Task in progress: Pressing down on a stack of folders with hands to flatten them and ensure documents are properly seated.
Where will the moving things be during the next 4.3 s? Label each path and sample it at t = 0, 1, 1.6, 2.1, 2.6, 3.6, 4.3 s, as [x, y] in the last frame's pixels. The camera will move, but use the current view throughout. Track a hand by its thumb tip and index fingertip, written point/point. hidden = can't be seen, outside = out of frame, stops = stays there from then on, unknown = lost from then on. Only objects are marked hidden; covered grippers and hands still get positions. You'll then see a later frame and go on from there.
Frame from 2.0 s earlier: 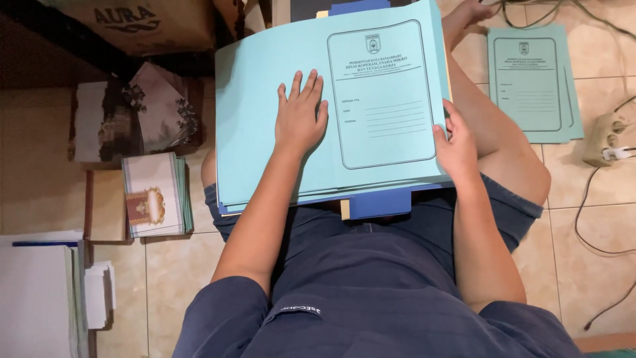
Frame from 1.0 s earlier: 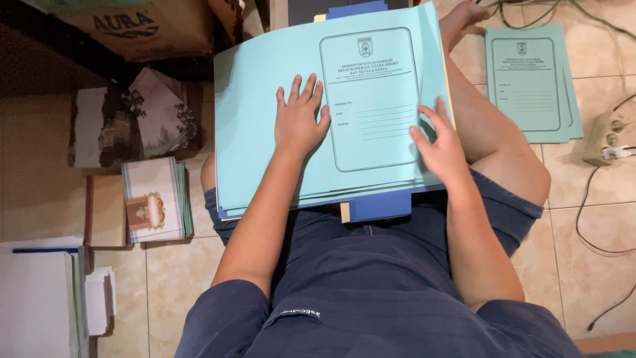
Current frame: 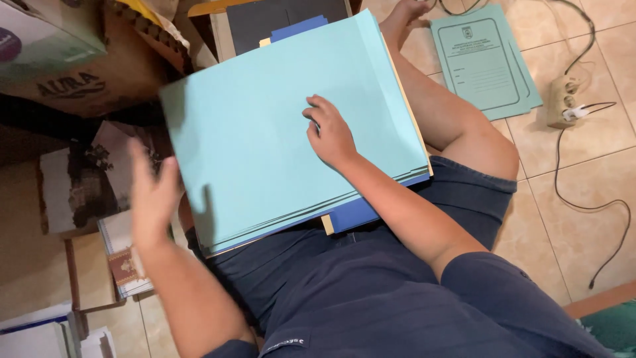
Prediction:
left hand: [169, 159]/[131, 142] [286, 121]/[275, 100] [291, 103]/[278, 81] [274, 72]/[260, 52] [307, 172]/[299, 145] [291, 110]/[279, 89] [288, 111]/[278, 90]
right hand: [314, 124]/[305, 115] [331, 109]/[334, 87] [330, 115]/[333, 88] [331, 116]/[335, 88] [328, 116]/[332, 88] [338, 116]/[342, 90] [384, 136]/[398, 114]

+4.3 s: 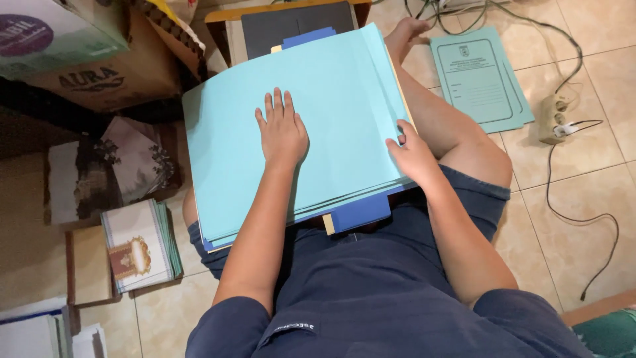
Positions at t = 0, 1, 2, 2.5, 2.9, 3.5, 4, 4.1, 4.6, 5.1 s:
left hand: [296, 115]/[288, 96] [310, 117]/[288, 96] [320, 118]/[287, 96] [318, 118]/[288, 92] [310, 115]/[280, 92] stops
right hand: [386, 142]/[399, 123] [373, 134]/[386, 115] [359, 131]/[372, 105] [340, 64]/[351, 37] [357, 124]/[369, 97] [340, 47]/[349, 28] [367, 141]/[378, 114] [364, 138]/[376, 110] [341, 69]/[352, 45] [349, 123]/[363, 92]

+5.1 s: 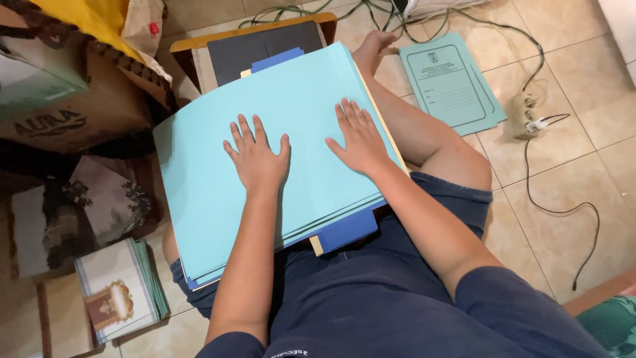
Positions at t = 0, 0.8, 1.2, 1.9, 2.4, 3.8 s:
left hand: [285, 136]/[255, 120] [283, 136]/[254, 117] [284, 136]/[255, 116] [285, 136]/[257, 120] [286, 135]/[257, 119] [258, 83]/[234, 73]
right hand: [326, 141]/[338, 109] [336, 141]/[345, 111] [313, 78]/[322, 49] [335, 140]/[347, 111] [311, 88]/[321, 62] [323, 119]/[338, 93]

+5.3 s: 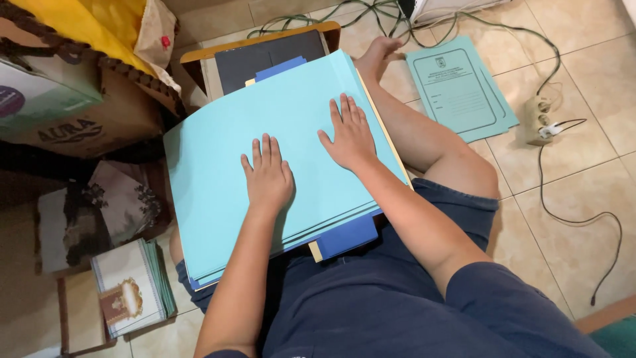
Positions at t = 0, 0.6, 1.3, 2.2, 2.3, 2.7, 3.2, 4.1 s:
left hand: [284, 162]/[274, 141] [272, 135]/[264, 113] [237, 135]/[234, 111] [274, 119]/[256, 100] [263, 99]/[246, 83] [273, 138]/[261, 120] [227, 143]/[220, 122] [241, 144]/[240, 125]
right hand: [319, 131]/[332, 104] [319, 134]/[331, 106] [263, 139]/[261, 110] [315, 115]/[331, 86] [316, 113]/[332, 84] [314, 118]/[331, 90] [262, 167]/[254, 137] [290, 181]/[290, 143]

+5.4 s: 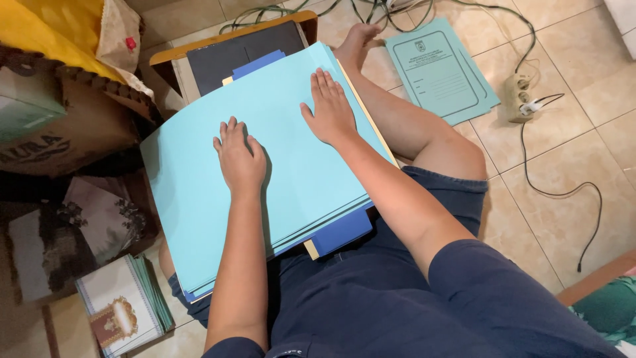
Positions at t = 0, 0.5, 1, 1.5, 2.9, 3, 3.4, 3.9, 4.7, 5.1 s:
left hand: [248, 137]/[242, 126] [263, 128]/[237, 112] [248, 113]/[223, 99] [242, 129]/[232, 113] [254, 131]/[241, 114] [277, 149]/[263, 127] [274, 141]/[255, 120] [254, 118]/[229, 102] [224, 122]/[216, 111] [236, 128]/[235, 116]
right hand: [301, 104]/[314, 78] [301, 105]/[313, 78] [301, 104]/[312, 76] [301, 104]/[312, 77] [300, 107]/[311, 81] [300, 107]/[310, 80] [299, 109]/[310, 80] [300, 107]/[310, 79] [245, 142]/[231, 118] [303, 109]/[312, 81]

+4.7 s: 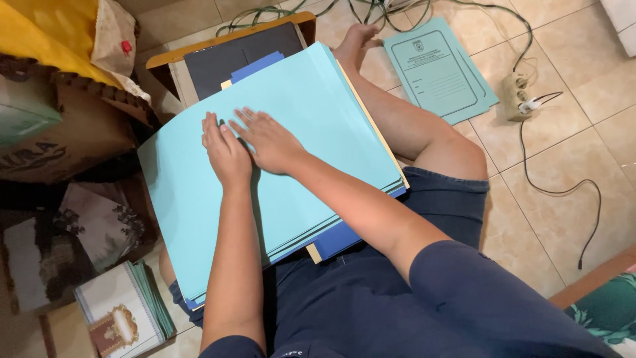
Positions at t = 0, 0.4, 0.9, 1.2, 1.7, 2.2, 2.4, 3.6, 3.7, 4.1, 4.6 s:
left hand: [223, 127]/[215, 115] [236, 133]/[234, 120] [241, 135]/[232, 119] [240, 134]/[232, 117] [239, 132]/[221, 116] [239, 131]/[223, 113] [240, 132]/[225, 117] [245, 135]/[229, 117] [245, 134]/[229, 118] [244, 133]/[225, 114] [241, 134]/[222, 116]
right hand: [244, 146]/[231, 123] [303, 113]/[311, 84] [306, 116]/[315, 88] [289, 84]/[296, 55] [305, 122]/[312, 93] [281, 93]/[292, 60] [305, 124]/[321, 96] [317, 141]/[327, 110] [331, 154]/[336, 122] [288, 93]/[295, 60] [321, 147]/[327, 114]

